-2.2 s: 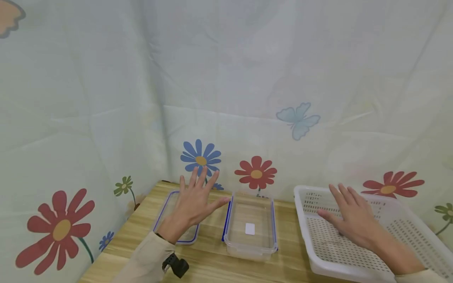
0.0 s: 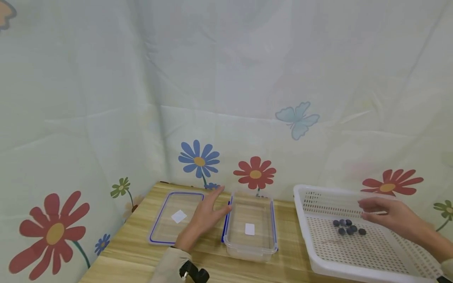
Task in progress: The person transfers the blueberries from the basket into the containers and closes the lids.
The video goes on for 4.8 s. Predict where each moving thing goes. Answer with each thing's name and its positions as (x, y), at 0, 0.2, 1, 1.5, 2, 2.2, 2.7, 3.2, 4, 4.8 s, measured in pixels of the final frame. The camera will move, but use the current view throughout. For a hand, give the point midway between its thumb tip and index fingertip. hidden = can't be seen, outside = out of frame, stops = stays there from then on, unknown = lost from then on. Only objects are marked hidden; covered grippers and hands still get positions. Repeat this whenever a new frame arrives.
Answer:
dark blueberry: (362, 232) (362, 232) (362, 232) (362, 232) (362, 232) (362, 232) (362, 232) (361, 231) (361, 225) (357, 201)
left hand: (223, 194) (224, 198) (228, 203) stops
right hand: (351, 209) (354, 211) (362, 205) (358, 204) (354, 207) (355, 212) (352, 223) (352, 228) (352, 222) (350, 200)

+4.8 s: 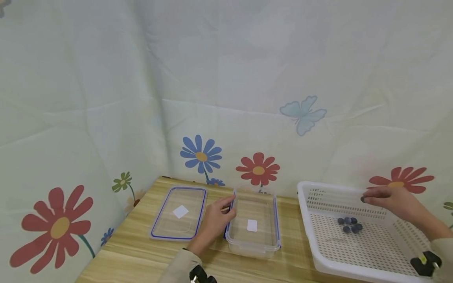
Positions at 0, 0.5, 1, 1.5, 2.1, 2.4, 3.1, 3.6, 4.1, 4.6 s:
dark blueberry: (363, 199) (354, 185) (340, 181) (320, 187) (300, 193) (288, 195) (262, 205) (255, 212) (251, 221) (241, 233)
right hand: (356, 198) (348, 183) (335, 180) (314, 185) (297, 191) (284, 193) (258, 203) (251, 210) (246, 217) (246, 218)

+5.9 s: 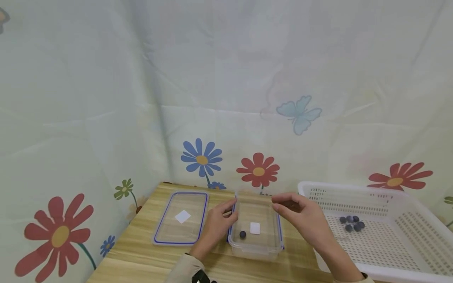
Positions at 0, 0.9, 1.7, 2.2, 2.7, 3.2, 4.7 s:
right hand: (266, 201) (295, 184) (331, 172) (340, 176) (343, 187) (345, 195) (347, 216)

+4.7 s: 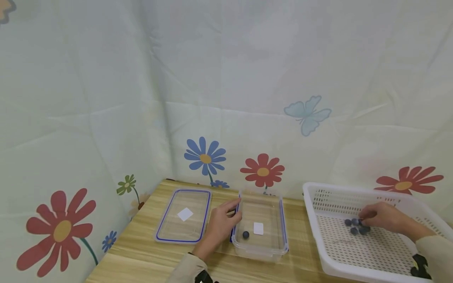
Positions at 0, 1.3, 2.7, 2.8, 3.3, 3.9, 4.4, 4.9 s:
dark blueberry: (361, 222) (361, 201) (334, 189) (333, 190) (328, 193) (316, 199) (298, 204) (276, 216)
right hand: (352, 218) (354, 199) (327, 189) (326, 190) (323, 191) (311, 197) (294, 204) (271, 214)

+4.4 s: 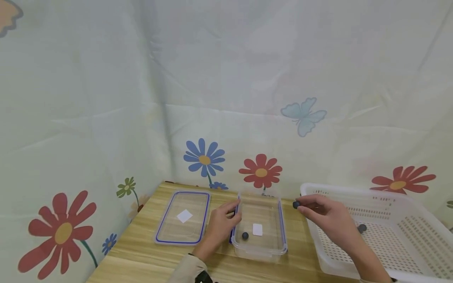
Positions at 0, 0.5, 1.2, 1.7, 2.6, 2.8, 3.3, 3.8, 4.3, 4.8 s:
dark blueberry: (296, 204) (274, 216) (260, 231) (258, 237) (255, 247) stops
right hand: (291, 204) (269, 214) (254, 229) (254, 229) (261, 220) (268, 213) (292, 193) (310, 179) (319, 179) (329, 183)

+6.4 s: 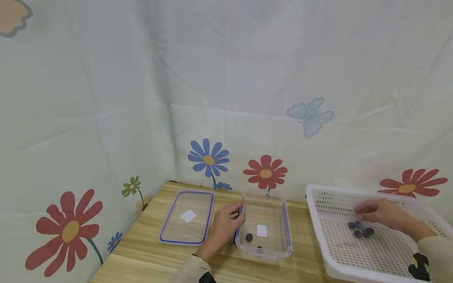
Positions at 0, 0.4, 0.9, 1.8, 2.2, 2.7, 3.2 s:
dark blueberry: (358, 225) (358, 225) (357, 224) (356, 211) (354, 195) (348, 174) (339, 173)
right hand: (347, 212) (348, 218) (347, 220) (348, 208) (346, 193) (342, 175) (335, 174)

